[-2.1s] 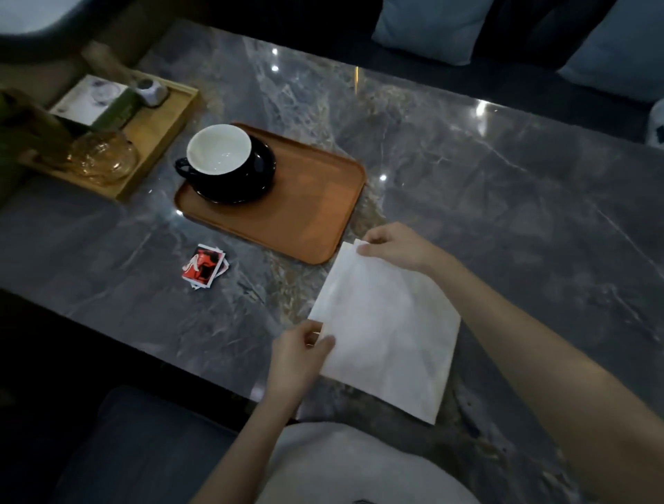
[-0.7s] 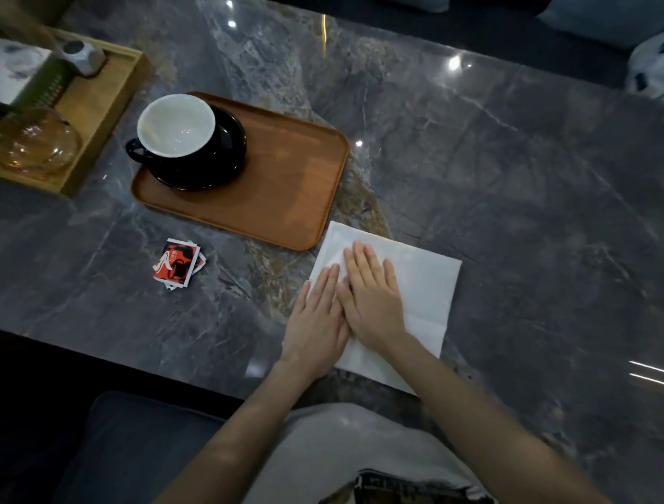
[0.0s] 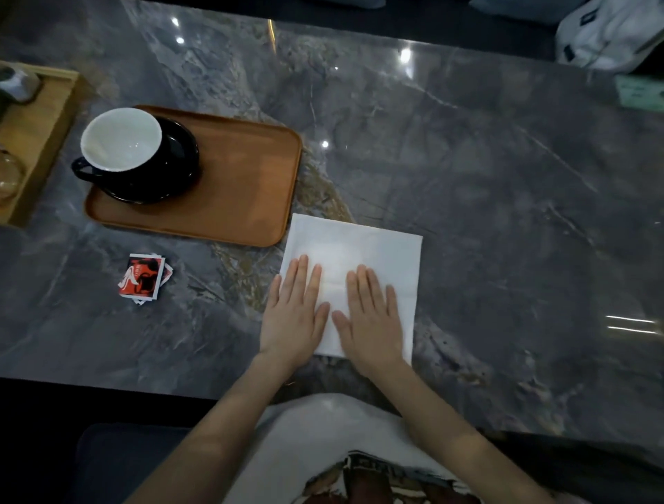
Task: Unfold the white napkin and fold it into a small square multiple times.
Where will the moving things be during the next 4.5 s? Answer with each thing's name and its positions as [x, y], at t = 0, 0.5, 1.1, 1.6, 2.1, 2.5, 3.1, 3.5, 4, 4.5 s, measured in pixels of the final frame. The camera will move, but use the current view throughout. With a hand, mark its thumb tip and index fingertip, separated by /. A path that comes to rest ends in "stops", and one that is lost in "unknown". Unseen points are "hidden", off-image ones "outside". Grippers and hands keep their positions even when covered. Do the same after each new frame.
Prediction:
white napkin: [345, 286] [351, 291] [345, 293] [346, 295] [349, 317] [349, 328] [344, 326] stops
left hand: [322, 301]/[312, 268] [322, 303]/[312, 280] [307, 235]/[322, 210] [309, 240]/[315, 218] [271, 279]/[296, 260] [275, 326]/[297, 298] [288, 338]/[293, 304] [303, 336]/[297, 313] [355, 329]/[340, 284] [347, 334]/[338, 302]
right hand: [338, 305]/[357, 278] [413, 304]/[418, 282] [392, 263]/[395, 229] [393, 261]/[396, 244] [424, 306]/[415, 283] [424, 356]/[401, 326] [403, 356]/[396, 335] [387, 361]/[394, 355] [354, 334]/[371, 310] [353, 340]/[362, 308]

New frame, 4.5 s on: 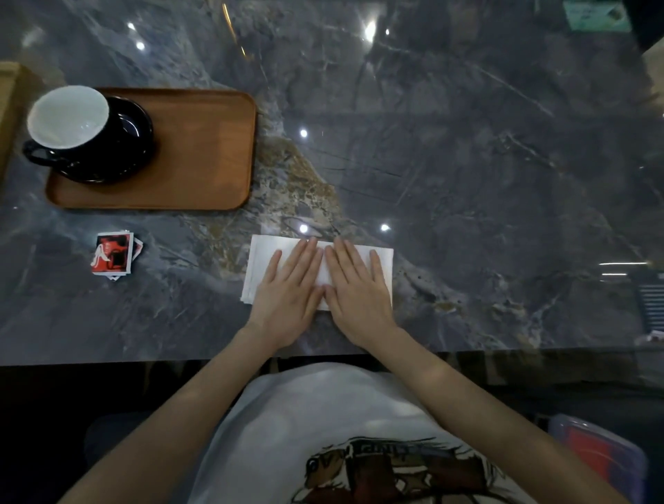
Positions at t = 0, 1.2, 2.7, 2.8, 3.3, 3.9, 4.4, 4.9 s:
white napkin: [321, 271] [328, 275] [298, 254] [294, 251] [289, 248] stops
left hand: [320, 279]/[311, 253] [353, 307]/[323, 260] [318, 285]/[316, 300] [316, 280]/[311, 303] [272, 264]/[253, 248] [249, 253]/[244, 253] [274, 250]/[272, 220] [275, 251]/[268, 217]
right hand: [328, 285]/[336, 256] [376, 253]/[377, 249] [350, 241]/[327, 242] [344, 241]/[332, 245] [304, 223]/[325, 234] [293, 223]/[310, 234] [290, 249]/[307, 226] [289, 255]/[309, 231]

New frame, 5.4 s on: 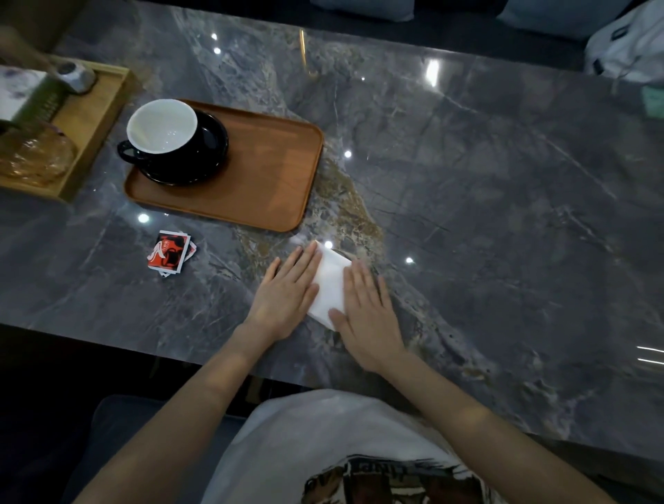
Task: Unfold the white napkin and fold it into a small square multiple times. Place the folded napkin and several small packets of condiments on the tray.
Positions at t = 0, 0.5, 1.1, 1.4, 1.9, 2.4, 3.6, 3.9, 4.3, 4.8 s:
white napkin: [329, 285] [332, 285] [316, 278] [290, 232] [288, 156] [285, 149] [281, 145] stops
red and black condiment packet: [190, 250] [190, 250] [190, 250] [190, 250] [190, 250] [190, 250] [190, 250] [190, 250] [178, 256] [163, 262]
left hand: [316, 283]/[317, 247] [319, 284]/[312, 244] [310, 247]/[310, 239] [281, 207]/[292, 209] [272, 135]/[269, 141] [266, 123]/[265, 127] [213, 164]/[218, 166] [146, 230]/[148, 228] [165, 270]/[141, 246] [168, 273]/[150, 248]
right hand: [332, 301]/[350, 272] [344, 288]/[371, 251] [332, 267]/[336, 255] [304, 204]/[299, 195] [311, 132]/[313, 137] [309, 127]/[313, 143] [250, 169]/[248, 172] [196, 220]/[195, 222] [170, 253]/[180, 221] [174, 252]/[182, 231]

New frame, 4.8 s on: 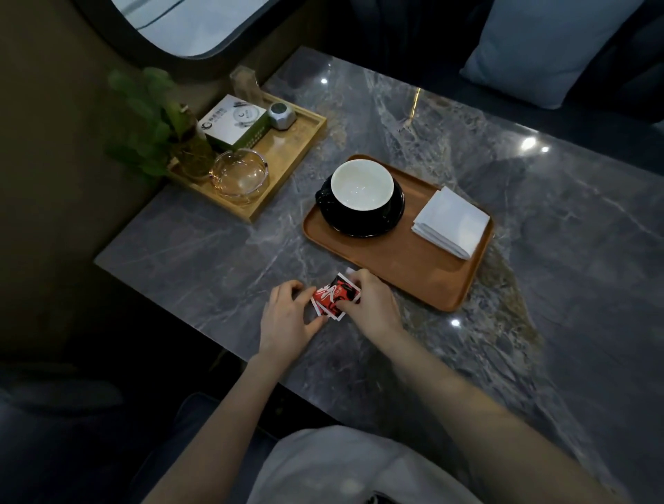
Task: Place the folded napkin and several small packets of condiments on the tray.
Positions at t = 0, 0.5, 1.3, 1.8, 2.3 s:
red and black condiment packet: [338, 294] [403, 275] [437, 289] [434, 291] hidden
red and black condiment packet: [323, 304] [349, 295] [421, 269] [431, 284] [431, 287]
left hand: [327, 318]/[313, 288] [335, 298]/[331, 289] [415, 258]/[415, 251] [422, 272]/[423, 263] [425, 271]/[426, 262]
right hand: [339, 300]/[348, 281] [407, 270]/[409, 256] [438, 284]/[453, 277] [451, 287]/[459, 266] [444, 289]/[455, 273]

